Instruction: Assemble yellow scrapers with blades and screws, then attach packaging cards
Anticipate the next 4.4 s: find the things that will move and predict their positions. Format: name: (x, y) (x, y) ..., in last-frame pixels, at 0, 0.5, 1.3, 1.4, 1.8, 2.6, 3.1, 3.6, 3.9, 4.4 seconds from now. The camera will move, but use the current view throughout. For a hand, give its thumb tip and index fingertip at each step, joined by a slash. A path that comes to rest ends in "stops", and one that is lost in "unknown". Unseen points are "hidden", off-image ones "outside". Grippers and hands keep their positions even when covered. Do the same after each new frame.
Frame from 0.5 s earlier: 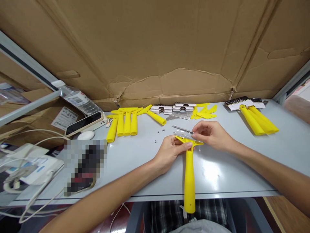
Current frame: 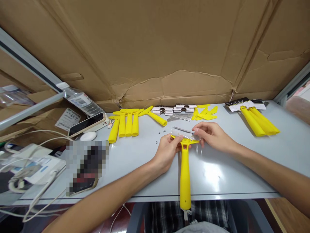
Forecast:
yellow scraper handle: (185, 171) (187, 167) (191, 167) (191, 166) (191, 164) (192, 159) (193, 159) (195, 159) (195, 163) (198, 165)
metal scraper blade: (186, 135) (185, 132) (185, 132) (185, 131) (187, 130) (184, 126) (184, 128) (186, 126) (187, 130) (189, 132)
left hand: (187, 136)/(188, 137) (185, 133)/(185, 135) (184, 134)/(185, 136) (183, 133)/(184, 135) (181, 131)/(179, 133) (177, 130)/(177, 131) (178, 130)/(179, 131) (179, 130)/(179, 132) (180, 132)/(182, 133) (183, 133)/(184, 136)
right hand: (192, 131)/(193, 135) (191, 136)/(194, 139) (191, 133)/(193, 137) (192, 132)/(193, 137) (192, 130)/(194, 135) (213, 114)/(212, 112) (213, 119)/(214, 117) (212, 119)/(213, 118) (203, 118)/(205, 124) (194, 133)/(199, 137)

